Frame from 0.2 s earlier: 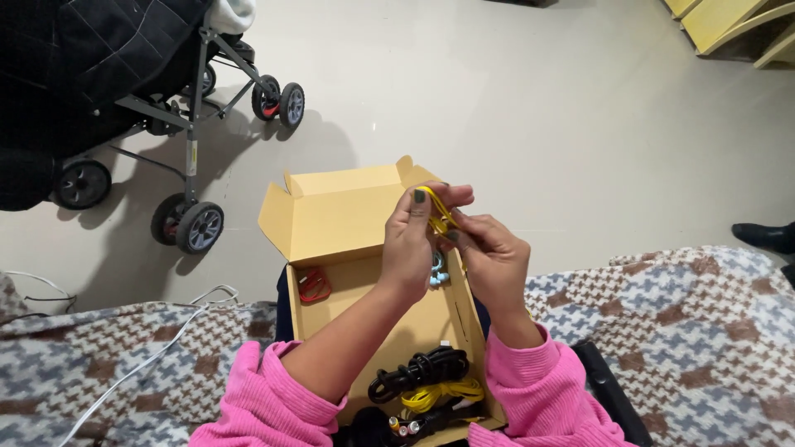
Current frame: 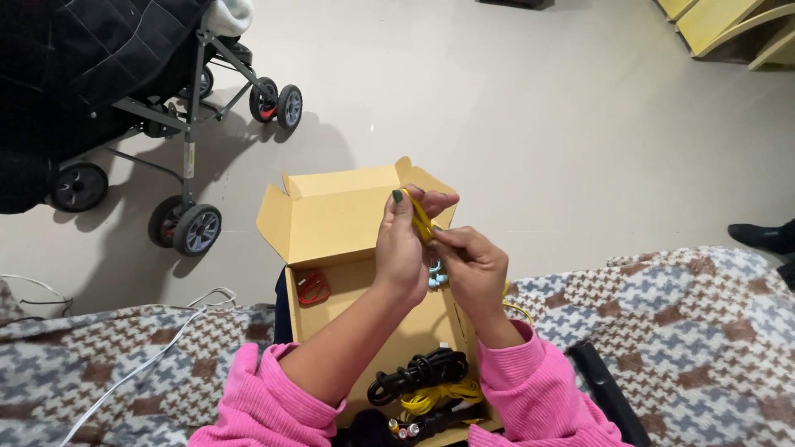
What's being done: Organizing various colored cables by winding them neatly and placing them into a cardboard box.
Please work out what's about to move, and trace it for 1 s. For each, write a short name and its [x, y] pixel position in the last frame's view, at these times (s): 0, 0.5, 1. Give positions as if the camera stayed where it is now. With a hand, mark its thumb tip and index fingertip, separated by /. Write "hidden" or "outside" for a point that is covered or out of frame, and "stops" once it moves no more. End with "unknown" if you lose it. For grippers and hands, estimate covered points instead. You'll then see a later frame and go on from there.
yellow cable: [421, 220] [443, 209] [502, 312]
left hand: [399, 191]/[420, 196] [418, 195]/[435, 176] [463, 255]/[479, 201]
right hand: [425, 246]/[434, 232] [461, 226]/[464, 220] [472, 242]/[463, 246]

